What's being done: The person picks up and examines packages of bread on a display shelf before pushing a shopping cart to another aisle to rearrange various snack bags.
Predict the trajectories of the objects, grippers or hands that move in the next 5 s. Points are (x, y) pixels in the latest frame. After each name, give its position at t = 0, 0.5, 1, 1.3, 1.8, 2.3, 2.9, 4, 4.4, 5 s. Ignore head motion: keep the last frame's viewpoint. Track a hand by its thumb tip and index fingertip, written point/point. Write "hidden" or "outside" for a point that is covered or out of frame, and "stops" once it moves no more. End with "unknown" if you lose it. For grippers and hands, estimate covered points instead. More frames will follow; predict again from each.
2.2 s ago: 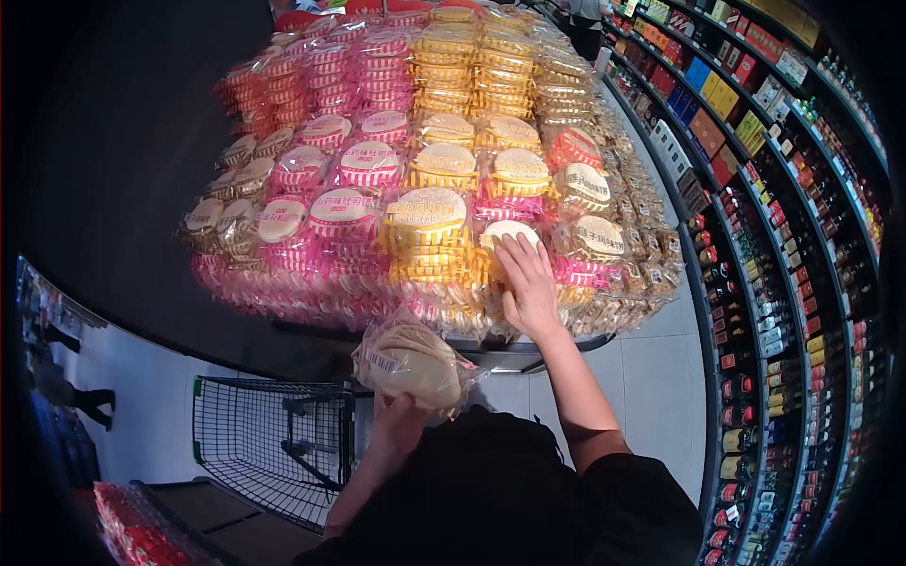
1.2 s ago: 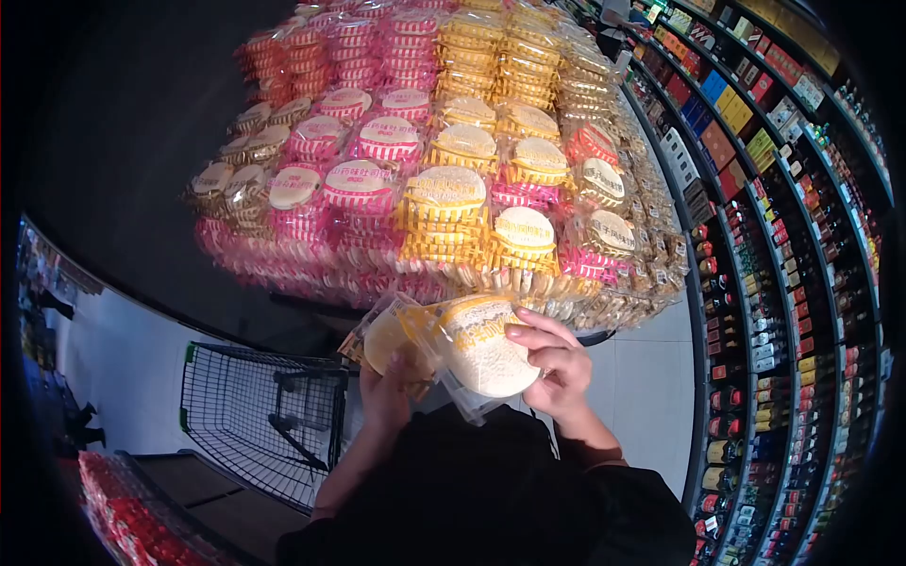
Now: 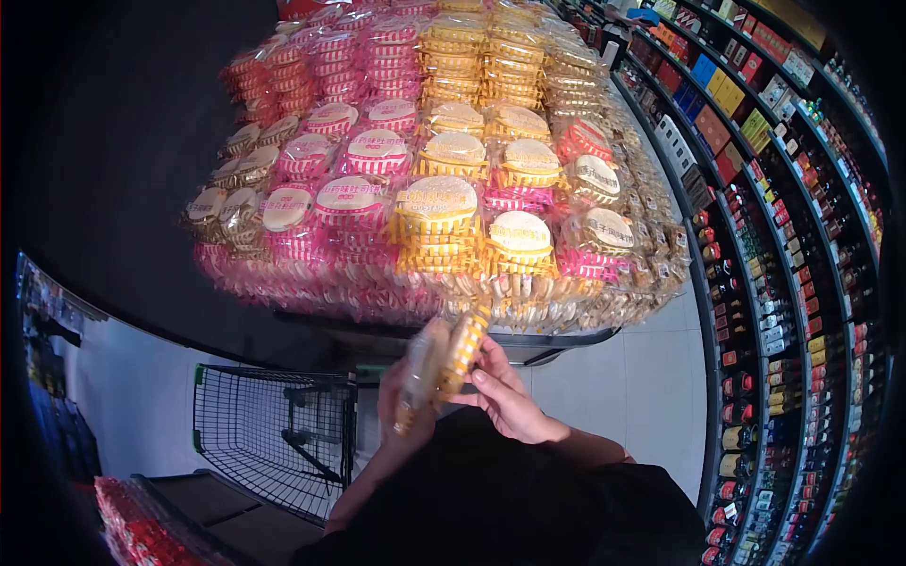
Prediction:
yellow-striped round bread package: (460, 354) (533, 307) (520, 231) (522, 226) (522, 223) (522, 223) (522, 223) hidden hidden hidden
yellow-striped round bread package: (422, 372) (410, 383) (398, 370) (402, 367) (410, 353) (431, 372) (423, 367) (539, 226) (521, 217) (522, 215)
left hand: (441, 396)/(409, 370) (426, 408)/(407, 387) (385, 387)/(379, 366) (387, 383)/(384, 364) (400, 377)/(397, 353) (425, 394)/(423, 384) (422, 394)/(424, 389) (404, 394)/(404, 371) (398, 398)/(394, 371) (397, 401)/(390, 373)
right hand: (476, 369)/(470, 334) (521, 336)/(539, 293) (529, 265)/(521, 222) (524, 258)/(513, 220) (515, 294)/(502, 263) (474, 353)/(479, 298) (482, 392)/(454, 329) (562, 259)/(557, 189) (524, 264)/(520, 189) (507, 171)/(524, 161)

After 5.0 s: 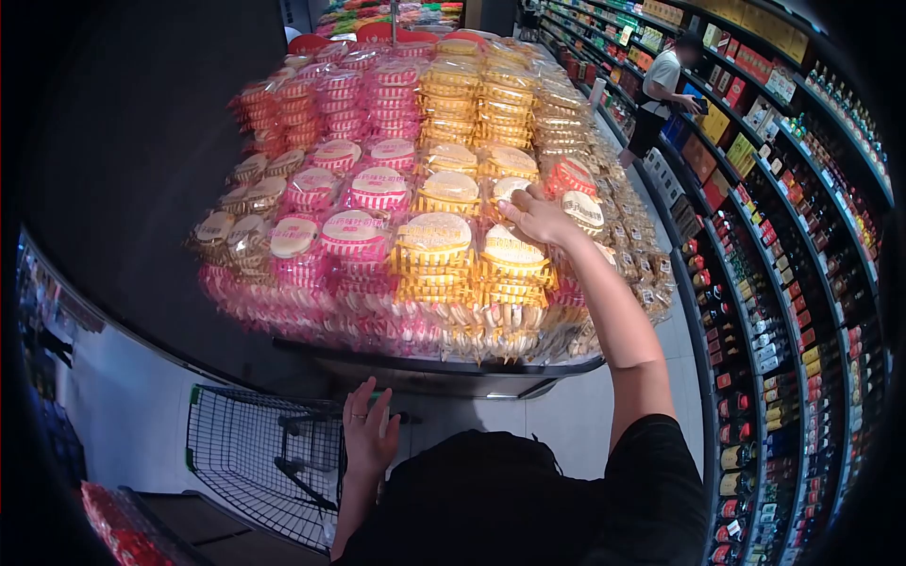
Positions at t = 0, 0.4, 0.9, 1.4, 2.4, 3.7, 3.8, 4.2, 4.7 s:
wire shopping cart with green trim: (269, 457) (269, 457) (269, 457) (269, 457) (269, 457) (238, 469) (225, 476) (193, 483) (179, 446)
left hand: (395, 420)/(389, 392) (396, 421)/(389, 393) (395, 347)/(386, 307) (439, 266)/(443, 224) (400, 344)/(384, 306) (344, 497)/(337, 498) (333, 501)/(327, 502) (287, 497)/(279, 497) (245, 478)/(247, 486)
right hand: (498, 207)/(513, 198) (490, 210)/(517, 186) (429, 275)/(433, 223) (511, 268)/(510, 232) (446, 354)/(427, 314) (343, 473)/(334, 455) (330, 475)/(322, 458) (281, 475)/(275, 460) (263, 448)/(244, 435)

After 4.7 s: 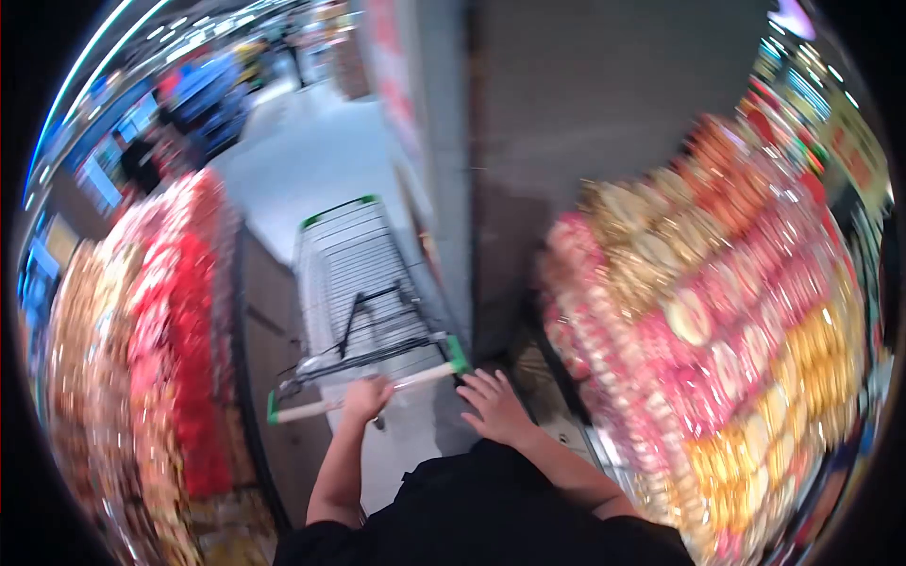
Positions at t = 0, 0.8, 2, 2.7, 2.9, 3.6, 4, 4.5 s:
pink-striped round bread package: (688, 317) (688, 317) (680, 351) (691, 327) (692, 322) stops
wire shopping cart with green trim: (362, 297) (431, 292) (479, 234) stops
left hand: (395, 387)/(384, 389) (469, 344)/(453, 342) (686, 287)/(682, 286) (657, 295)/(670, 270) (657, 299)/(671, 271) (635, 233)/(642, 209) stops
right hand: (465, 416)/(462, 389) (704, 377)/(721, 350) (680, 385)/(729, 330) (678, 328)/(698, 308) (679, 329)/(700, 306) (654, 317)/(689, 294) (689, 327)/(730, 309) (713, 355)/(734, 353)

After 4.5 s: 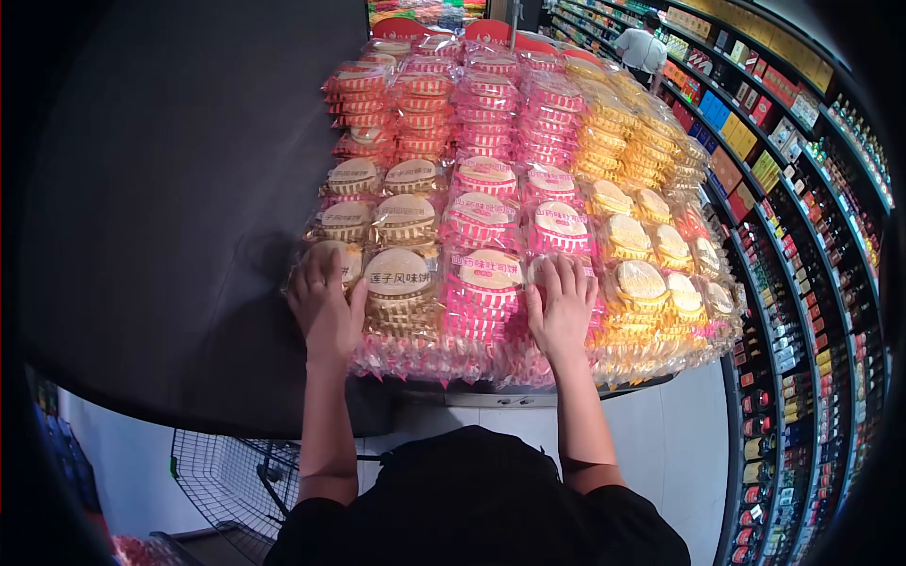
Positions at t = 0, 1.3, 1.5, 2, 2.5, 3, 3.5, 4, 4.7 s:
wire shopping cart with green trim: (248, 484) (235, 530) (240, 549) outside outside outside outside outside outside
left hand: (360, 282)/(334, 255) (342, 532)/(340, 529) outside outside outside outside outside outside outside
right hand: (531, 288)/(547, 261) (397, 487)/(382, 487) (388, 514)/(369, 517) (348, 563)/(321, 555) (356, 560)/(349, 553) outside/(395, 562) outside/(411, 553) (422, 563)/(426, 542) outside/(442, 548)

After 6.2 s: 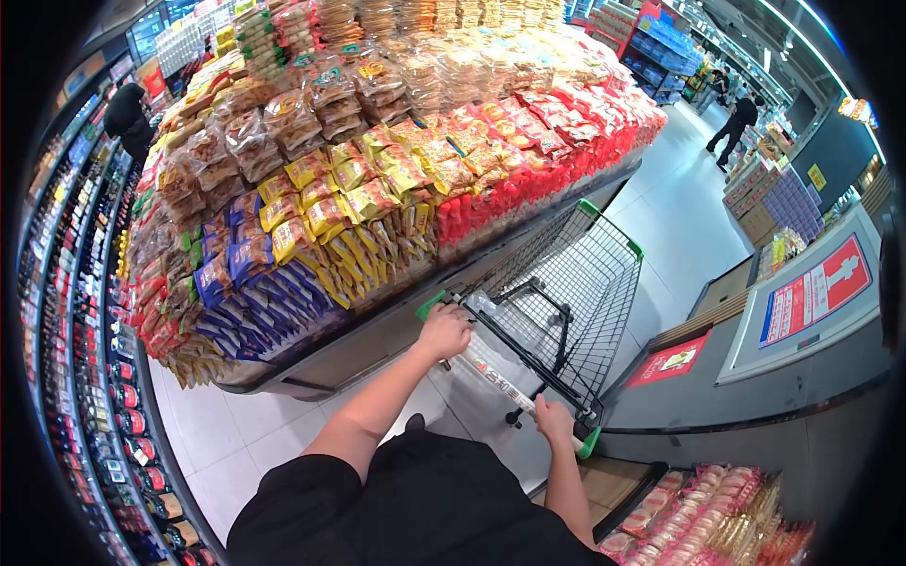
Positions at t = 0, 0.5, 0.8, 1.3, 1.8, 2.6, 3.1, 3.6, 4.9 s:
wire shopping cart with green trim: (548, 308) (544, 300) (543, 299) (554, 300) (574, 297) (606, 259) (614, 241) (611, 208) (602, 192)
left hand: (467, 332)/(468, 328) (462, 323)/(465, 320) (463, 323)/(464, 321) (476, 347)/(468, 348) (497, 336)/(488, 336) (531, 173)/(534, 154) (504, 180)/(504, 154) (539, 185)/(543, 160) (545, 245)/(549, 227)
right hand: (539, 397)/(538, 414) (536, 388)/(534, 408) (537, 386)/(536, 408) (551, 408)/(551, 423) (563, 403)/(563, 415) (610, 343)/(609, 358) (614, 315)/(613, 331) (613, 251)/(617, 255) (531, 128)/(523, 118)

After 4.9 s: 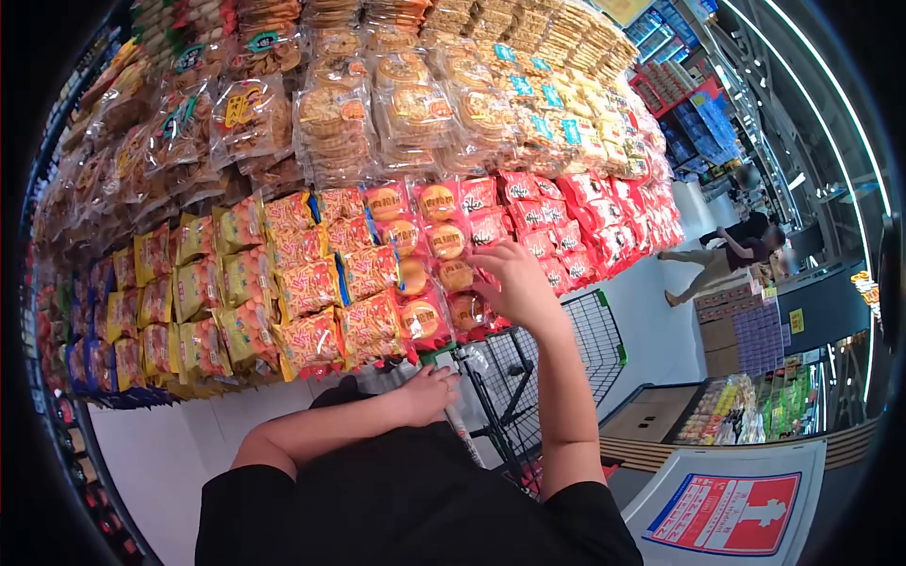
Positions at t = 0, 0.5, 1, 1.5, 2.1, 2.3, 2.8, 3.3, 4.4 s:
wire shopping cart with green trim: (545, 375) (557, 369) (562, 366) (563, 370) (565, 375) (555, 377) (554, 379) (557, 375) (566, 370)
right hand: (477, 285)/(473, 260) (464, 308)/(461, 285) (505, 310)/(518, 276) (497, 302)/(510, 275) (511, 307)/(520, 287) (509, 369)/(516, 379) (455, 416)/(468, 402) (457, 414)/(470, 404) (458, 408)/(470, 403)

